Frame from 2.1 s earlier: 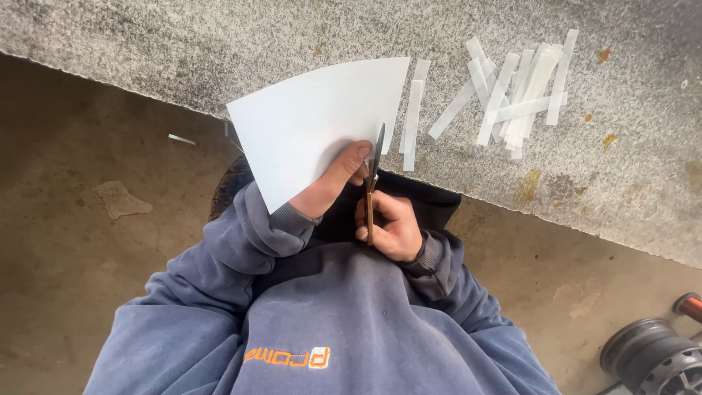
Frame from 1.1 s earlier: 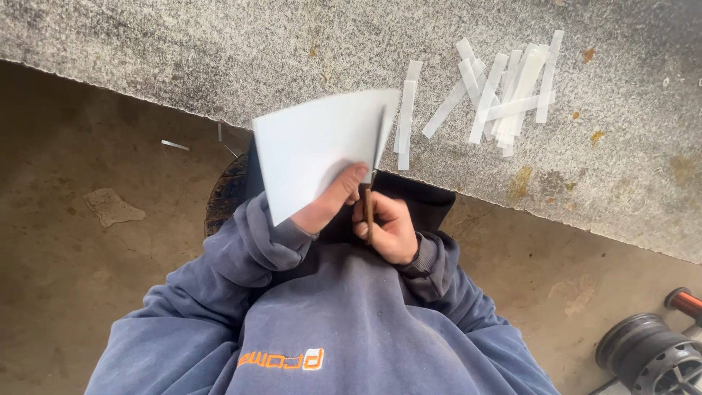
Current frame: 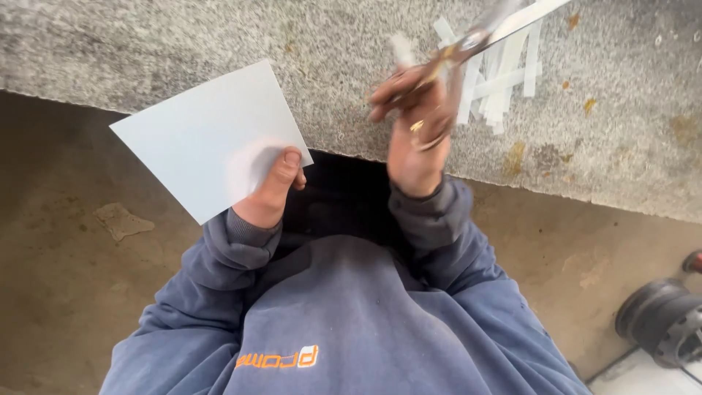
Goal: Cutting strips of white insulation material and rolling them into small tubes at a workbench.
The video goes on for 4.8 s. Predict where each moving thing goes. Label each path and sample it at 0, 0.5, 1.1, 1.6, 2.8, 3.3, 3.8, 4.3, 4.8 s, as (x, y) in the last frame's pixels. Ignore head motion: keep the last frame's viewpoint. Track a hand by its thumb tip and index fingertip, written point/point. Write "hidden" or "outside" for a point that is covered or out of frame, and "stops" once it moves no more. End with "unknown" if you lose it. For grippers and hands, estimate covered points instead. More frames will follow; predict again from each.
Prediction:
white insulation sheet: (217, 137) (309, 160) (278, 100) (277, 103) (256, 116) (274, 127) (289, 141) (268, 167) (206, 198)
brass-handled scissors: (461, 49) (411, 116) (347, 182) (347, 177) (348, 181) (349, 176) (353, 174) (344, 174) (292, 182)
left hand: (292, 153)/(298, 160) (344, 185)/(348, 152) (319, 138)/(326, 131) (318, 140)/(329, 129) (300, 144)/(314, 136) (312, 154)/(324, 148) (321, 166)/(331, 159) (304, 185)/(319, 178) (249, 205)/(264, 199)
right hand: (453, 120)/(394, 85) (366, 169)/(367, 153) (336, 243)/(337, 208) (337, 234)/(338, 202) (338, 232)/(347, 216) (341, 227)/(347, 213) (346, 221)/(349, 208) (338, 214)/(343, 207) (313, 226)/(316, 219)

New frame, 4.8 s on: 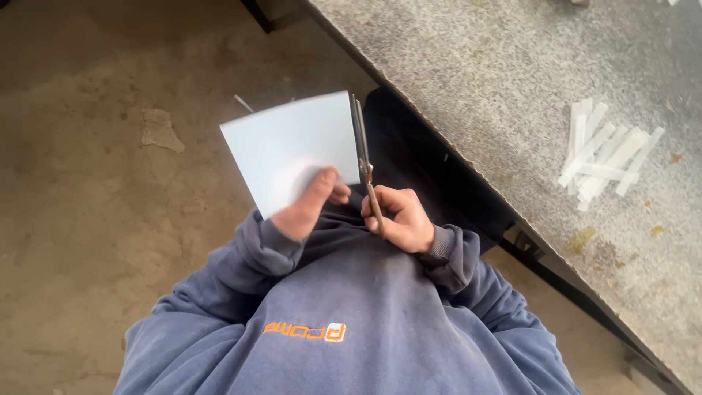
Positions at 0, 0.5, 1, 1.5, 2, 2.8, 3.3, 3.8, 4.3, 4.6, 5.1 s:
white insulation sheet: (294, 148) (357, 96) (395, 95) (403, 99) (403, 106) (409, 137) (399, 145) (401, 119) (418, 93) (424, 100) (426, 99)
brass-handled scissors: (366, 172) (399, 176) (419, 180) (418, 179) (416, 180) (428, 188) (463, 171) (453, 176) (416, 184) stops
left hand: (328, 172)/(338, 175) (391, 141)/(395, 145) (427, 140)/(426, 139) (430, 142)/(428, 146) (427, 148)/(423, 151) (428, 176)/(424, 185) (419, 185)/(432, 181) (412, 157)/(415, 161) (428, 137)/(431, 128) (431, 140)/(432, 130) (433, 139)/(435, 133)
right hand: (365, 219)/(368, 215) (380, 227)/(382, 208) (396, 228)/(396, 205) (390, 224)/(396, 207) (386, 216)/(393, 212) (399, 211)/(400, 198) (420, 212)/(416, 192) (438, 221)/(423, 195) (396, 233)/(392, 202) (394, 231)/(391, 203) (392, 226)/(391, 204)

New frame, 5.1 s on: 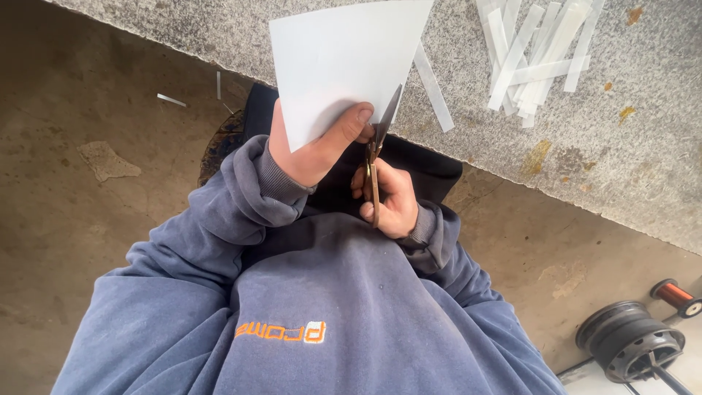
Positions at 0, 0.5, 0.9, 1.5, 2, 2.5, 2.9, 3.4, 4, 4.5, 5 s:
white insulation sheet: (344, 68) (334, 72) (337, 82) (343, 96) (337, 101) (301, 101) (344, 127) (347, 62) (369, 64) (367, 66) (363, 70)
brass-handled scissors: (373, 151) (369, 147) (373, 147) (379, 147) (406, 126) (494, 57) (465, 92) (444, 126) (380, 153) (381, 149) (378, 147)
white insulation strip: (433, 88) (433, 88) (433, 88) (433, 88) (433, 88) (440, 67) hidden hidden hidden hidden hidden
white insulation strip: hidden hidden hidden hidden (422, 75) (434, 60) (498, 74) stops
left hand: (366, 111)/(369, 102) (358, 115)/(360, 92) (362, 126)/(363, 114) (372, 136)/(373, 125) (365, 143)/(369, 143) (346, 142)/(343, 117) (384, 159)/(399, 113) (360, 111)/(369, 111) (370, 110)/(376, 106) (368, 113)/(376, 105) (367, 119)/(374, 113)
right hand: (361, 211)/(357, 184) (352, 195)/(356, 187) (354, 197)/(358, 187) (362, 186)/(366, 183) (377, 175)/(375, 165) (476, 142)/(420, 92) (401, 150)/(406, 126) (402, 194)/(392, 147) (368, 209)/(363, 182) (360, 206)/(363, 185) (357, 197)/(363, 188)

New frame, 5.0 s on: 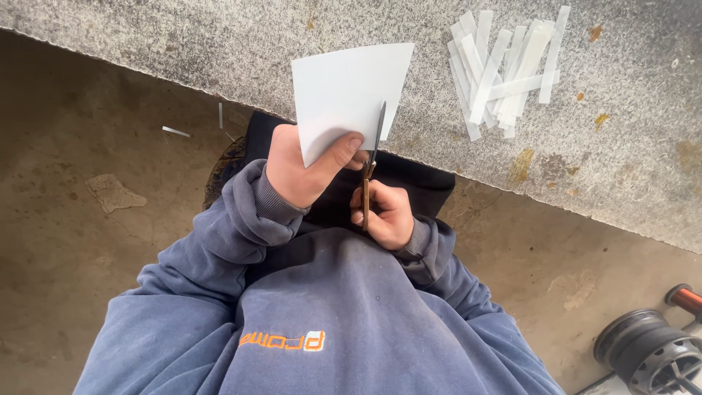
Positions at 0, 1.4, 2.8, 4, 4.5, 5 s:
white insulation sheet: (348, 97) (320, 95) (341, 93) (349, 119) (353, 129) (262, 93)
brass-handled scissors: (370, 165) (459, 133) (360, 176) (368, 168) (376, 166) (457, 122)
left hand: (354, 141)/(360, 134) (348, 141)/(348, 141) (355, 134)/(358, 138) (360, 158)/(361, 167) (368, 168)/(370, 175) (310, 132)/(311, 134)
right hand: (352, 213)/(357, 204) (438, 211)/(397, 160) (351, 227)/(346, 191) (347, 213)/(354, 203) (357, 202)/(357, 196) (433, 199)/(386, 156)

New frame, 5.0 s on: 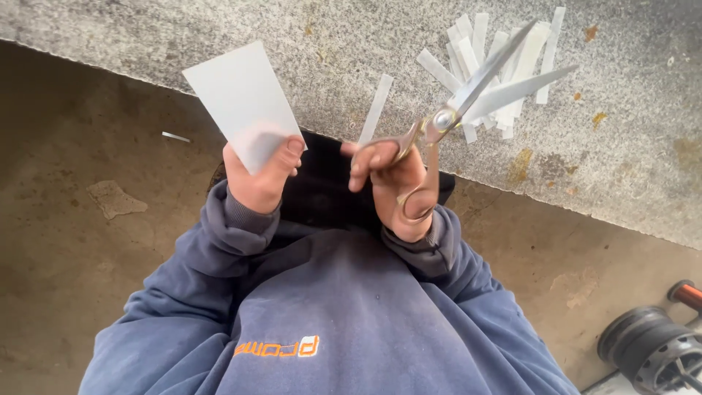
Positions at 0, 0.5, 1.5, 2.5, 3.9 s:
white insulation sheet: (247, 104) (324, 140) (343, 84) (348, 89) (353, 111)
brass-handled scissors: (441, 123) (453, 91) (357, 169) (360, 168) (365, 169)
left hand: (297, 140)/(299, 141) (348, 176)/(350, 169) (340, 131)/(349, 123) (343, 133)/(351, 128) (352, 155)/(360, 155)
right hand: (421, 202)/(373, 160) (416, 148)/(407, 125) (343, 225)/(346, 199) (350, 225)/(347, 196) (348, 212)/(355, 205)

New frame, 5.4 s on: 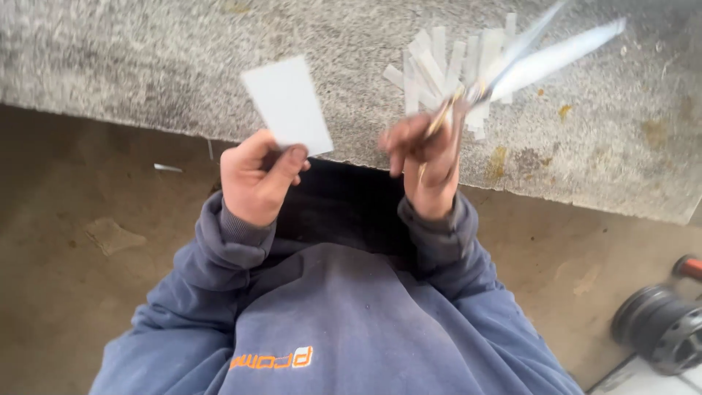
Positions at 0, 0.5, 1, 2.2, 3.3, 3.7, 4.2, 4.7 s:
white insulation sheet: (288, 106) (316, 101) (308, 100) (310, 104) (315, 109) (324, 120) (326, 131) (309, 125)
brass-handled scissors: (472, 97) (341, 181) (333, 179) (331, 179) (336, 175) (342, 174) (346, 174) (357, 154)
left hand: (298, 150)/(299, 145) (316, 151)/(321, 144) (302, 150)/(303, 143) (316, 147)/(318, 139) (319, 153)/(324, 145) (327, 165)/(333, 160) (333, 175)/(338, 170) (325, 171)/(333, 165)
right hand: (437, 153)/(402, 128) (333, 232)/(331, 209) (335, 233)/(326, 209) (327, 231)/(325, 209) (327, 221)/(331, 211) (329, 217)/(327, 203) (333, 215)/(330, 203) (342, 204)/(341, 200)

